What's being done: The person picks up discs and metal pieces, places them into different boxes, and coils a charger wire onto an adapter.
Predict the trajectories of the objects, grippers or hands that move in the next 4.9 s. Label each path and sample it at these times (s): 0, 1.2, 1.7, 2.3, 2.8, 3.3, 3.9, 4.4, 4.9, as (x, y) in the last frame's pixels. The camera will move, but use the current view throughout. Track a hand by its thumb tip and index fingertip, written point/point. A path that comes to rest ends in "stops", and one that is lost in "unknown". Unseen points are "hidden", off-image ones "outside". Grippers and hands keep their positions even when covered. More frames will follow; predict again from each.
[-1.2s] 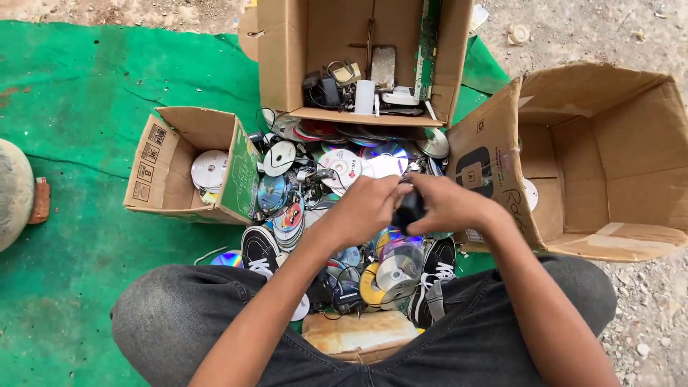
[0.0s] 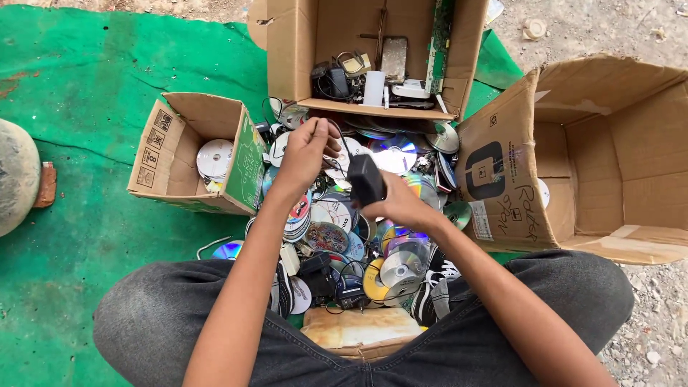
black power adapter with cord: (367, 181) (412, 125) (414, 137) (418, 138) (395, 116) (374, 81) (418, 173) (368, 91) (396, 141)
left hand: (324, 120)/(340, 135) (383, 129)/(397, 141) (337, 96)/(357, 105) (450, 186)/(446, 66) (397, 93)/(401, 117) (398, 93)/(388, 43) (430, 170)/(444, 162) (357, 74)/(361, 82) (405, 138)/(389, 118)
right hand: (361, 219)/(354, 200) (388, 172)/(399, 143) (387, 196)/(375, 146) (395, 193)/(408, 170) (401, 193)/(384, 134) (380, 224)/(389, 238) (465, 155)/(481, 142) (369, 190)/(359, 188) (420, 187)/(446, 168)

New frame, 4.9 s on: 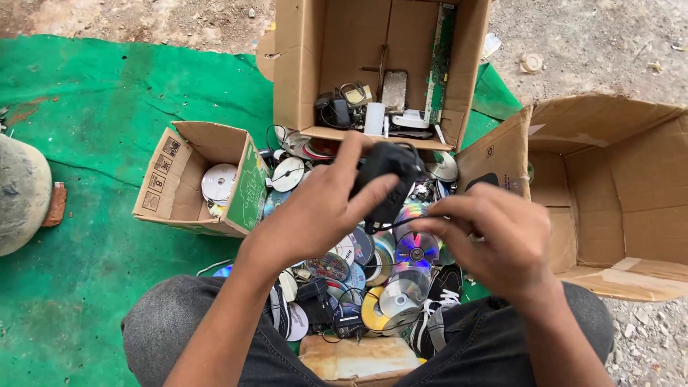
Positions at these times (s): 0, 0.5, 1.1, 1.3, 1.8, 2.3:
black power adapter with cord: (387, 183) (388, 164) (413, 216) (433, 252) (389, 160) (360, 101)
left hand: (394, 182)/(381, 160) (371, 156)/(377, 149) (418, 224)/(397, 198) (432, 244)/(423, 228) (388, 163)/(369, 144) (362, 104)/(337, 90)
right hand: (410, 228)/(434, 211) (388, 209)/(381, 220) (443, 222)/(485, 203) (489, 214)/(471, 191) (384, 218)/(384, 236) (375, 196)/(366, 169)

